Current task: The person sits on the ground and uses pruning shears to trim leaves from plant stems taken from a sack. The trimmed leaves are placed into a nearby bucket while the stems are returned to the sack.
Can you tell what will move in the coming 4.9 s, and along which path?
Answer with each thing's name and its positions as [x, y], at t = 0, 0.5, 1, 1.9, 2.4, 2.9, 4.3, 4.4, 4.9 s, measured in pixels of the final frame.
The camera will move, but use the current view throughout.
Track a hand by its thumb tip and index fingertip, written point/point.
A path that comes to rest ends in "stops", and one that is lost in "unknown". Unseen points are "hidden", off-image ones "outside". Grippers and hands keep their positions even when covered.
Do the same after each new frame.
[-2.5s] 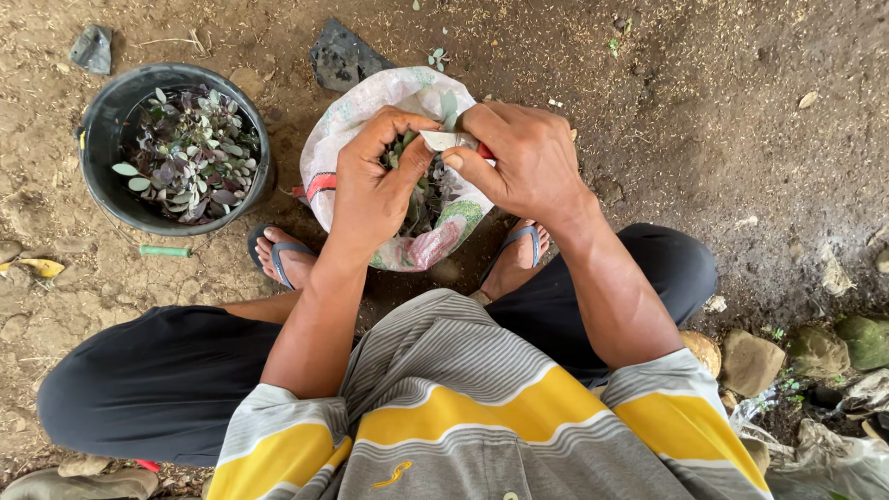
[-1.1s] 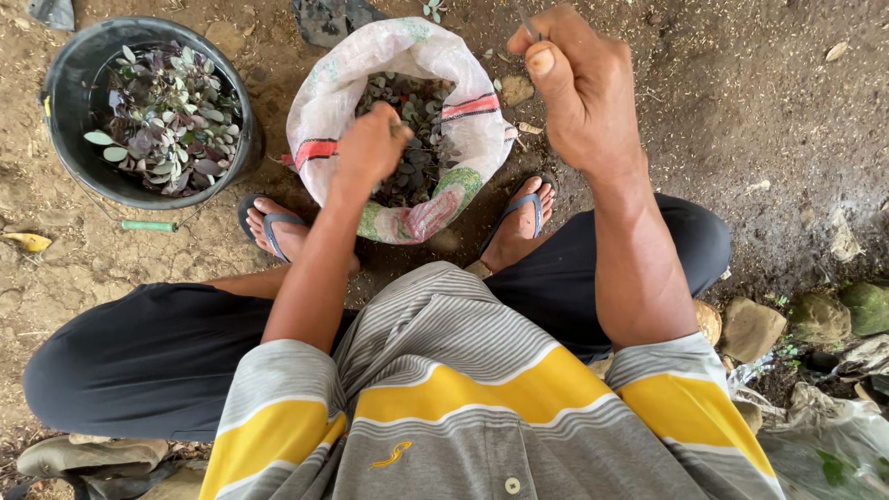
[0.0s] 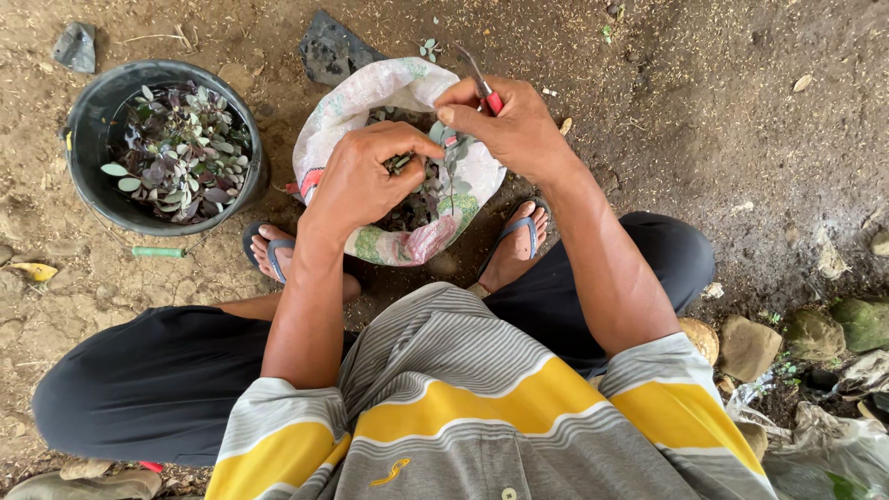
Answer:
red-handled pruning shears: [490, 97] [469, 115] [468, 124] [465, 137] [485, 113] [469, 137] [474, 97] [474, 97] [478, 78]
bunch of leafy stem cuttings: [413, 162] [389, 138] [384, 148] [397, 155] [390, 158] [396, 156] hidden hidden [410, 145]
left hand: [420, 163]/[435, 150] [407, 130]/[384, 91] [394, 115]/[405, 101] [429, 144]/[429, 132] [421, 139]/[424, 132] [429, 140]/[431, 130] [421, 160]/[425, 153] [424, 161]/[427, 151] [428, 138]/[419, 138]
right hand: [442, 114]/[439, 112] [429, 150]/[436, 125] [462, 127]/[459, 112] [429, 147]/[447, 122] [467, 117]/[469, 106] [433, 152]/[451, 121] [476, 110]/[469, 101] [473, 107]/[469, 98] [476, 87]/[473, 84]

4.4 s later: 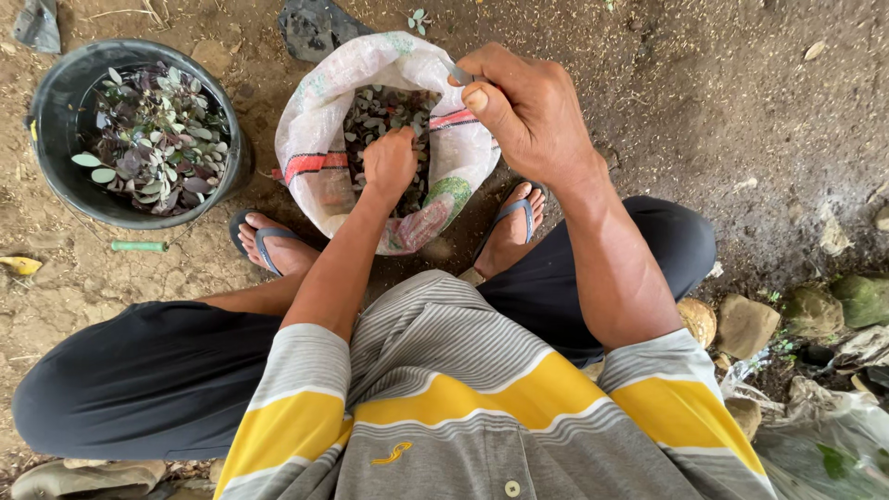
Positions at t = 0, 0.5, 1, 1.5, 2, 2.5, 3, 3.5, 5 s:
red-handled pruning shears: [467, 78] [472, 56] [492, 82] [466, 105] [466, 117] [470, 80] [467, 116] [460, 118] [465, 71]
bunch of leafy stem cuttings: hidden [399, 126] [400, 136] [393, 157] [396, 161] [391, 173] [385, 147] [381, 141] [381, 169]
left hand: [413, 142]/[416, 131] [417, 118]/[408, 118] [441, 123]/[431, 112] [421, 113]/[426, 102] [426, 123]/[427, 120] [416, 131]/[425, 131] [416, 119]/[409, 109] [416, 122]/[407, 114] [389, 172]/[385, 167]
right hand: [466, 90]/[462, 79] [470, 67]/[466, 62] [441, 94]/[442, 97] [436, 112]/[449, 90] [425, 129]/[446, 101] [460, 78]/[464, 73] [425, 127]/[446, 100] [414, 134]/[444, 106] [466, 86]/[471, 82]

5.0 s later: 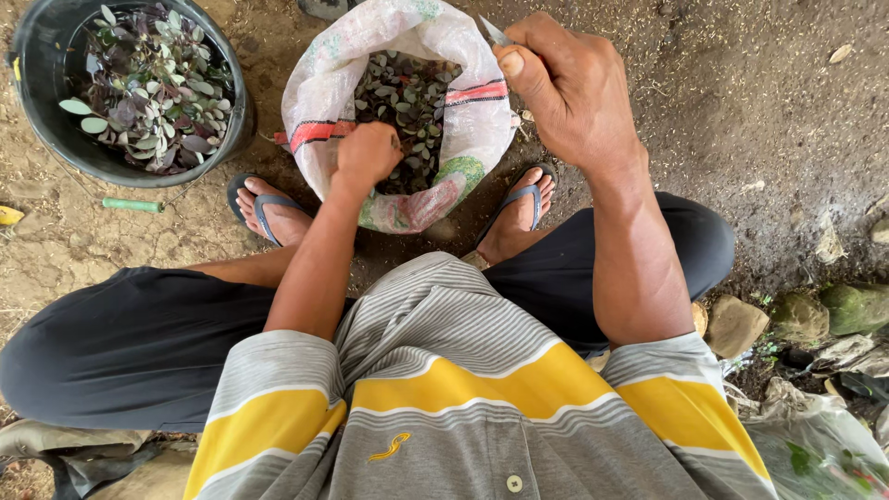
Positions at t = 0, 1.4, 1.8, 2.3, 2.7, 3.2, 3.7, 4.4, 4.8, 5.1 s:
red-handled pruning shears: [504, 42] [538, 52] [496, 98] [522, 33] [501, 65] [500, 96] [499, 97] [578, 44] [542, 62] [519, 78]
bunch of leafy stem cuttings: [394, 144] [416, 145] [421, 151] [411, 155] [414, 143] [416, 146] [419, 154] [374, 98] [398, 129] [401, 122]
left hand: [403, 148]/[399, 144] [441, 105]/[443, 87] [447, 98]/[454, 95] [440, 109]/[447, 110] [440, 97]/[438, 92] [439, 85]/[448, 85] [441, 98]/[457, 98] [405, 64]/[400, 56] [404, 133]/[400, 129] [393, 133]/[392, 132]
right hand: [506, 57]/[507, 55] [501, 56]/[524, 24] [449, 111]/[470, 78] [521, 41]/[519, 51] [499, 75]/[495, 60] [460, 113]/[476, 78] [458, 120]/[473, 86] [539, 44]/[543, 43] [500, 71]/[532, 62] [477, 88]/[503, 71]

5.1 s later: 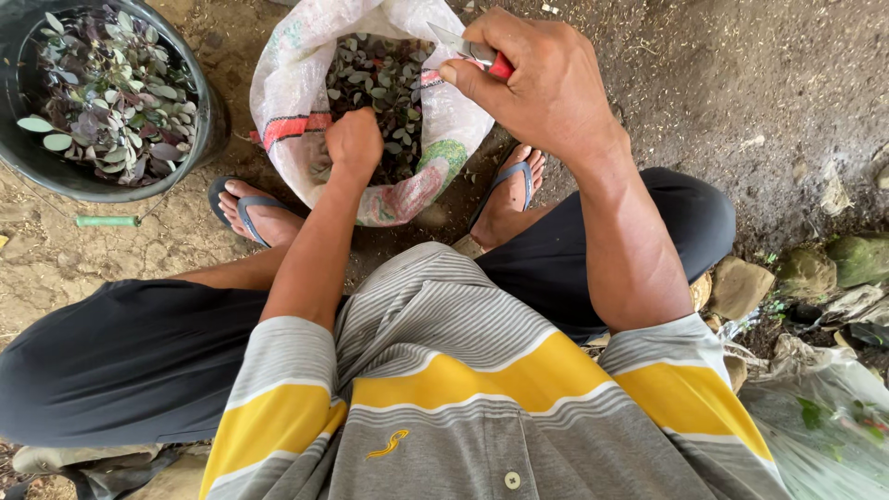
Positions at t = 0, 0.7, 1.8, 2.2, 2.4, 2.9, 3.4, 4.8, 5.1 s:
red-handled pruning shears: [495, 61] [492, 20] [469, 66] [466, 75] [459, 50] [488, 46] [465, 77] [520, 41] [536, 110]
bunch of leafy stem cuttings: [381, 110] [383, 86] [390, 119] [394, 126] [397, 133] [388, 127] [396, 135] [335, 67] [349, 60]
left hand: [375, 120]/[374, 119] [412, 93]/[400, 64] [410, 67]/[407, 51] [418, 79]/[415, 65] [414, 81]/[418, 75] [413, 76]/[405, 66] [415, 82]/[417, 64] [328, 1]/[332, 11] [328, 5]/[339, 4]
right hand: [450, 76]/[477, 55] [442, 34]/[445, 39] [423, 79]/[434, 37] [417, 96]/[436, 51] [441, 63]/[450, 36] [454, 63]/[456, 29] [418, 109]/[438, 53] [478, 37]/[491, 38] [507, 82]/[500, 99]

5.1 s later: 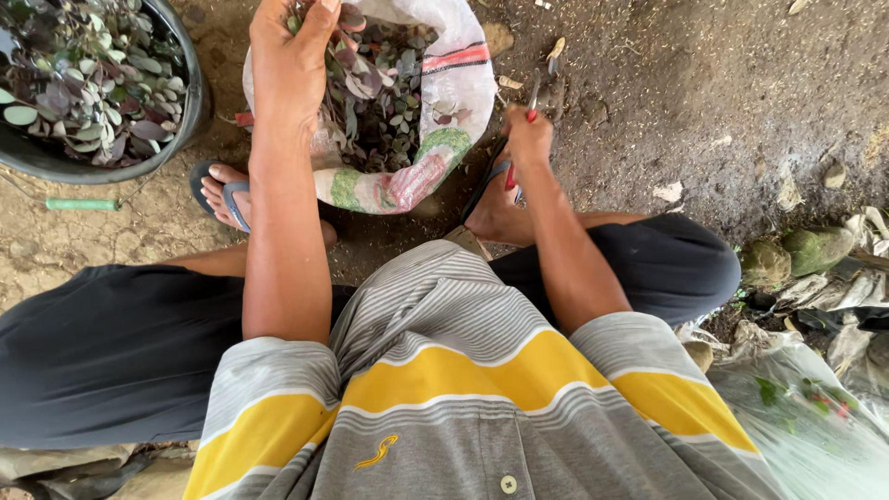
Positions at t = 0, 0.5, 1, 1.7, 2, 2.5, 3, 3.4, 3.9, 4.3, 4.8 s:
red-handled pruning shears: [531, 114] [507, 134] [485, 153] [421, 97] [465, 38] [485, 10] [481, 24] outside [447, 81] [435, 80] [447, 42]
bunch of leafy stem cuttings: [347, 56] [314, 78] [303, 71] [302, 67] [269, 61] [367, 95] [369, 107] [371, 133] [384, 140] [382, 150] [377, 141]
left hand: outside [297, 2]/[304, 13] outside/[292, 5] outside outside [399, 79]/[393, 25] [391, 76]/[380, 63] [387, 73]/[384, 72] [395, 79]/[398, 68] [398, 87]/[404, 88] [381, 65]/[399, 60]
right hand: [503, 85]/[496, 102] [443, 128]/[471, 143] [465, 126]/[480, 133] [367, 124]/[380, 45] [405, 42]/[412, 28] [431, 33]/[431, 17] [417, 58]/[422, 25] outside [402, 98]/[412, 56] [421, 97]/[422, 64] [440, 60]/[438, 35]

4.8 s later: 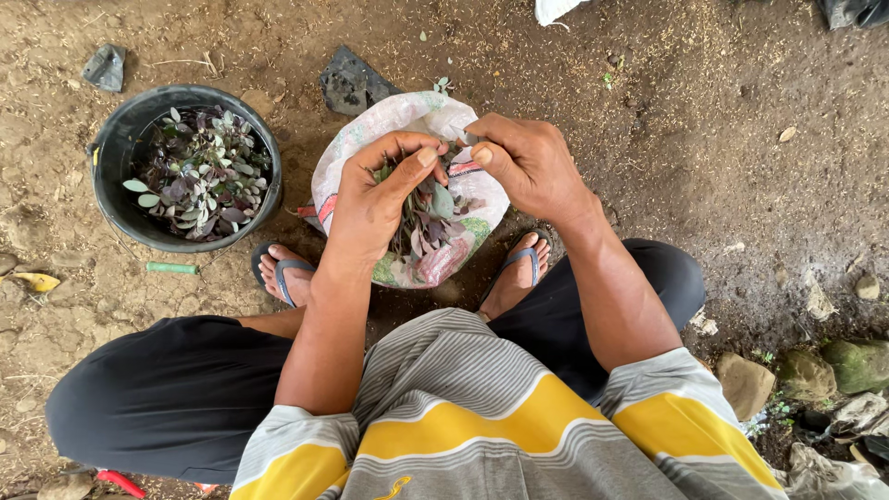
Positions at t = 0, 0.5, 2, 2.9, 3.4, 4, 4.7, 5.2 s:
red-handled pruning shears: [475, 142] [467, 158] [512, 133] [504, 148] [501, 147] [488, 146] [478, 175] [472, 172]
bunch of leafy stem cuttings: [422, 206] [424, 201] [379, 160] [430, 208] [386, 191] [310, 160] [165, 153] [165, 166]
left hand: [430, 154]/[442, 153] [431, 155]/[436, 150] [376, 125]/[380, 123] [437, 206]/[426, 201] [369, 170]/[346, 152] [333, 100]/[315, 97] [219, 184]/[169, 137] [230, 172]/[202, 170]
right hand: [470, 151]/[469, 138] [452, 170]/[458, 148] [474, 143]/[491, 131] [460, 149]/[481, 133] [458, 151]/[481, 133] [447, 148]/[464, 132] [446, 183]/[452, 177] [439, 183]/[447, 174]

